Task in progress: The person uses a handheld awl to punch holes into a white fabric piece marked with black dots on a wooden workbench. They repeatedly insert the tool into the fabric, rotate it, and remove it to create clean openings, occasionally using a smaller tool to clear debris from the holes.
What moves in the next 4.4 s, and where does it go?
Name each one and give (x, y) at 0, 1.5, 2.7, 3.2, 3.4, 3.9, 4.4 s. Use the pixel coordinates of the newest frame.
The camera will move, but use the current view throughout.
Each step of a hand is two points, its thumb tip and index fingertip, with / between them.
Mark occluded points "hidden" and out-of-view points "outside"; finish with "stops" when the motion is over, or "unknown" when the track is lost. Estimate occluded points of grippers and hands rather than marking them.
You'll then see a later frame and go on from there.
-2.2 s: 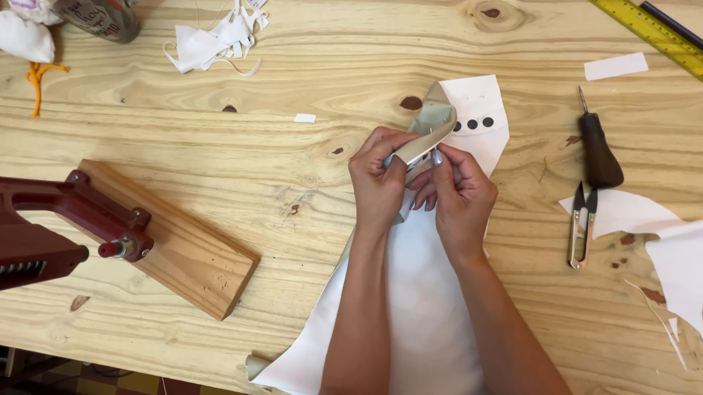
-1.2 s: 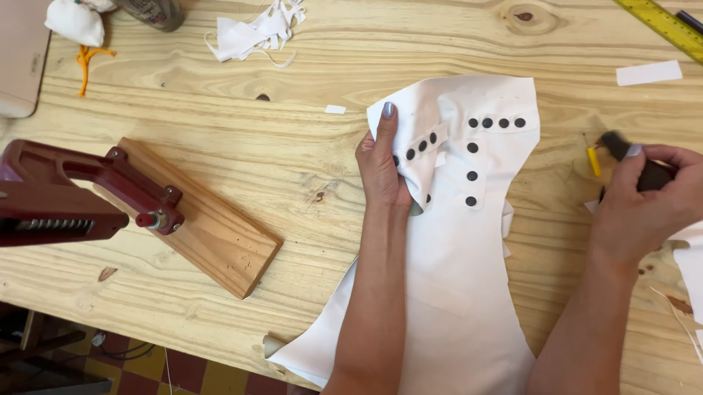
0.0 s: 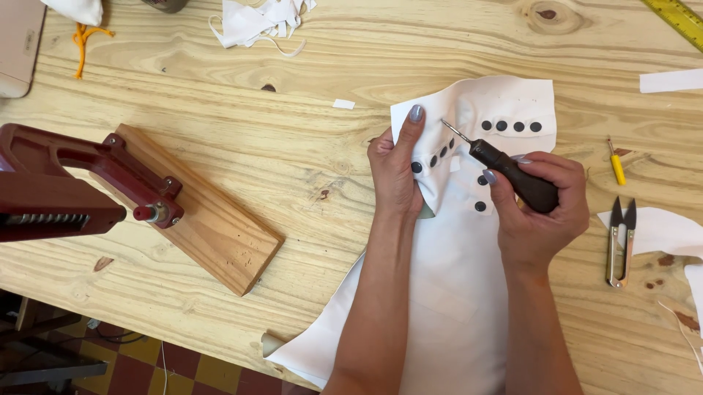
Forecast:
white fabric piece with black snaps: (456, 258) (443, 257) (444, 251) (443, 257) (443, 257) (446, 249) (441, 249)
dark-handled awl: (511, 173) (513, 176) (480, 168) (471, 180) (474, 180) (483, 158) (471, 169)
left hand: (420, 112)/(418, 137) (396, 139)/(411, 146) (435, 110)/(440, 113) (448, 124)/(457, 127) (453, 123)/(462, 127) (465, 134)/(453, 102) (429, 124)/(424, 125)
right hand: (493, 169)/(528, 168) (487, 168)/(514, 170) (463, 162)/(474, 153) (465, 170)/(462, 150) (468, 171)/(467, 150) (473, 159)/(478, 138) (460, 167)/(470, 147)

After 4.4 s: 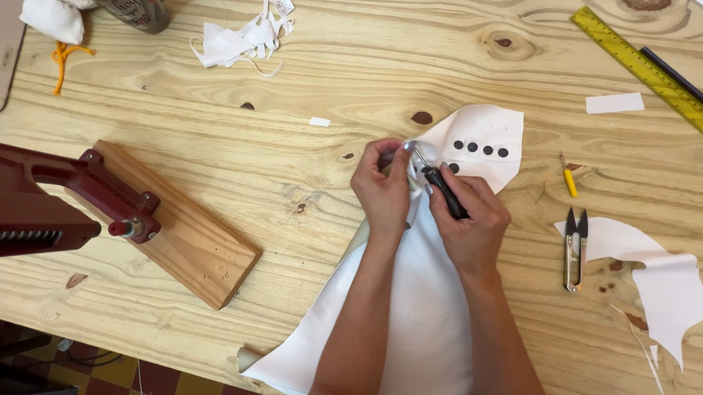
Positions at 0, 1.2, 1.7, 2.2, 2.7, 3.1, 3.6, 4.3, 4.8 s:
white fabric piece with black snaps: (420, 263) (414, 265) (413, 263) (405, 265) (405, 265) (405, 265) (407, 264) (406, 264) (410, 270)
dark-handled awl: (442, 189) (643, 200) stops
small yellow seam ripper: (569, 180) (568, 178) (585, 174) (432, 182) (437, 179) (435, 179) (437, 177) (423, 180) (434, 177)
left hand: (406, 144)/(401, 145) (379, 145)/(363, 131) (381, 154)/(364, 123) (394, 146)/(398, 144) (399, 143)/(404, 142) (400, 144)/(405, 142) (400, 144)/(406, 142) (411, 149)/(386, 145) (435, 160)/(433, 158)
right hand: (436, 185)/(444, 166) (568, 187)/(589, 181) (598, 185)/(597, 191) (440, 190)/(437, 181) (447, 187)/(448, 176) (443, 188)/(444, 177) (447, 188)/(447, 176) (432, 190)/(425, 179) (441, 182)/(430, 178)

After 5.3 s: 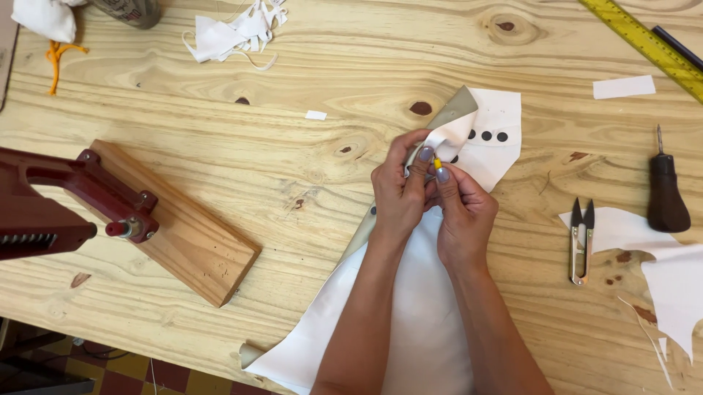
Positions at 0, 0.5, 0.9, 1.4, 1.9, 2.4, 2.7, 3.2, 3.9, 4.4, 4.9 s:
white fabric piece with black snaps: (420, 263) (418, 263) (414, 262) (415, 263) (416, 262) (422, 263) (421, 261) (428, 251) stops
dark-handled awl: (666, 189) (666, 189) (666, 189) (666, 189) (666, 189) (666, 189) (666, 189) (666, 189) (623, 176) (462, 183) (465, 180)
small yellow seam ripper: (437, 163) (431, 166) (424, 167) (427, 166) (434, 162) (441, 157) (437, 159) (525, 161) (528, 171) stops
left hand: (424, 150)/(428, 135) (417, 140)/(423, 134) (423, 145)/(407, 126) (419, 147)/(418, 148) (430, 145)/(430, 155) (420, 166)/(426, 146) (423, 147)/(428, 151) (396, 126)/(396, 156) (369, 125)/(384, 118) (384, 128)/(396, 123) (395, 135)/(406, 133)
right hand: (442, 169)/(433, 164) (434, 172)/(425, 167) (429, 172)/(418, 168) (430, 172)/(422, 166) (434, 168)/(426, 162) (448, 162)/(438, 160) (444, 167)/(440, 161) (535, 166)/(538, 160) (625, 181)/(640, 169) (456, 182)/(475, 173) (457, 177)/(475, 167)

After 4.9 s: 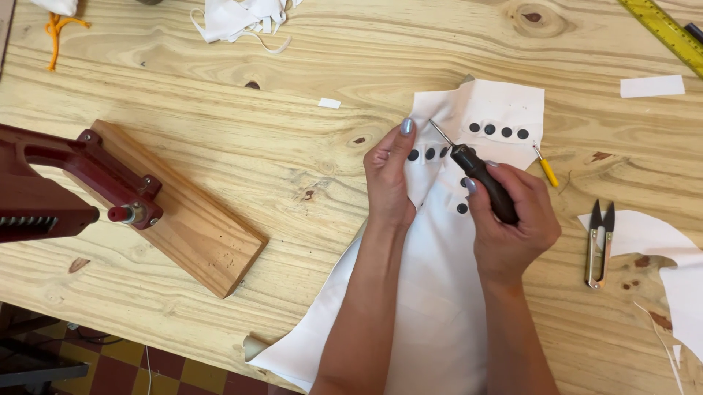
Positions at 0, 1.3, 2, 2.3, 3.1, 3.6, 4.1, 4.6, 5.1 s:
white fabric piece with black snaps: (437, 252) (428, 265) (429, 260) (439, 253) (430, 264) stops
dark-handled awl: (481, 179) (440, 180) (441, 190) (514, 174) (492, 186) (478, 198) (476, 204) (466, 204) (470, 201)
left hand: (410, 129)/(420, 127) (437, 130)/(446, 131) (401, 126)/(416, 121) (339, 140)/(400, 87) (329, 161)/(410, 95) (327, 160)/(406, 96) (327, 156)/(406, 94) (366, 139)/(395, 170) (380, 142)/(401, 149)
right hand: (473, 175)/(494, 166) (444, 193)/(453, 164) (443, 196)/(443, 167) (520, 179)/(523, 154) (509, 179)/(494, 159) (498, 188)/(466, 177) (495, 192)/(452, 180) (484, 193)/(445, 179) (487, 190)/(451, 177)

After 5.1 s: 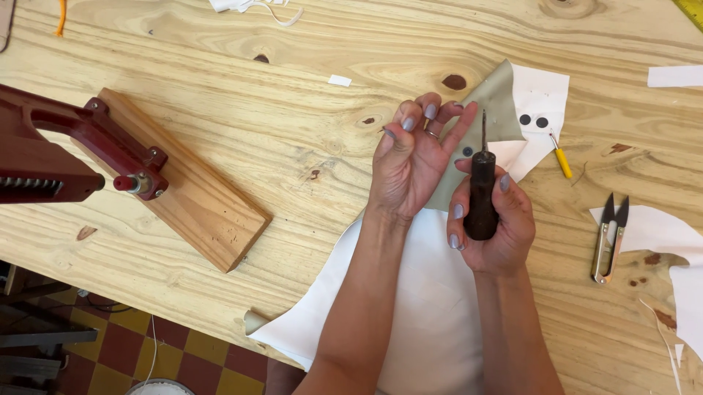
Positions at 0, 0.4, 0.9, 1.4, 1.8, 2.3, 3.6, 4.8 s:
white fabric piece with black snaps: (433, 252) (433, 252) (433, 252) (433, 252) (433, 252) (433, 252) (456, 250) (436, 244)
dark-handled awl: (482, 189) (479, 189) (474, 185) (475, 185) (623, 160) outside outside outside
small yellow seam ripper: (561, 160) (561, 160) (561, 160) (561, 160) (561, 160) (561, 160) (561, 160) outside
left hand: (390, 124)/(412, 132) (367, 113)/(398, 139) (480, 165)/(448, 175) (440, 135)/(453, 157) (416, 107)/(421, 144) (374, 133)/(391, 161) (506, 212)/(513, 175) (414, 100)/(412, 110)
right hand: (500, 179)/(462, 164) (498, 179)/(460, 162) (494, 176)/(463, 159) (496, 175)/(469, 159) (639, 167)/(648, 133) outside (567, 215)/(577, 192) outside

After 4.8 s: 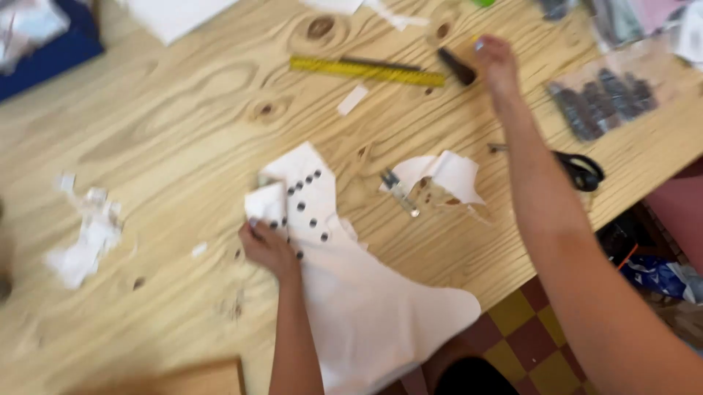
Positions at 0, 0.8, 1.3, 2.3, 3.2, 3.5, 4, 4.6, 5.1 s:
white fabric piece with black snaps: (335, 274) (324, 267) (326, 273) (340, 262) (325, 265) (335, 257) stops
small white fabric strip: hidden (332, 295) (332, 295) (332, 295) (332, 295) (330, 305) (330, 285) (327, 283) (320, 224)
bent white fabric strip: (349, 229) (349, 229) (349, 229) (349, 229) (349, 229) (349, 229) (366, 226) (370, 116) (369, 114)
left hand: (251, 223)/(257, 224) (221, 273)/(220, 274) (336, 347)/(315, 342) (319, 393)/(311, 383) (314, 394)/(305, 388) (340, 316)/(305, 312) (335, 301)/(329, 294) (325, 282)/(330, 276) (295, 235)/(299, 222)
right hand: (475, 49)/(481, 37) (374, 235)/(360, 225) (450, 297)/(449, 289) (466, 294)/(470, 283) (468, 292)/(468, 288) (450, 270)/(453, 262) (377, 232)/(371, 221) (384, 115)/(384, 112) (346, 218)/(344, 213)

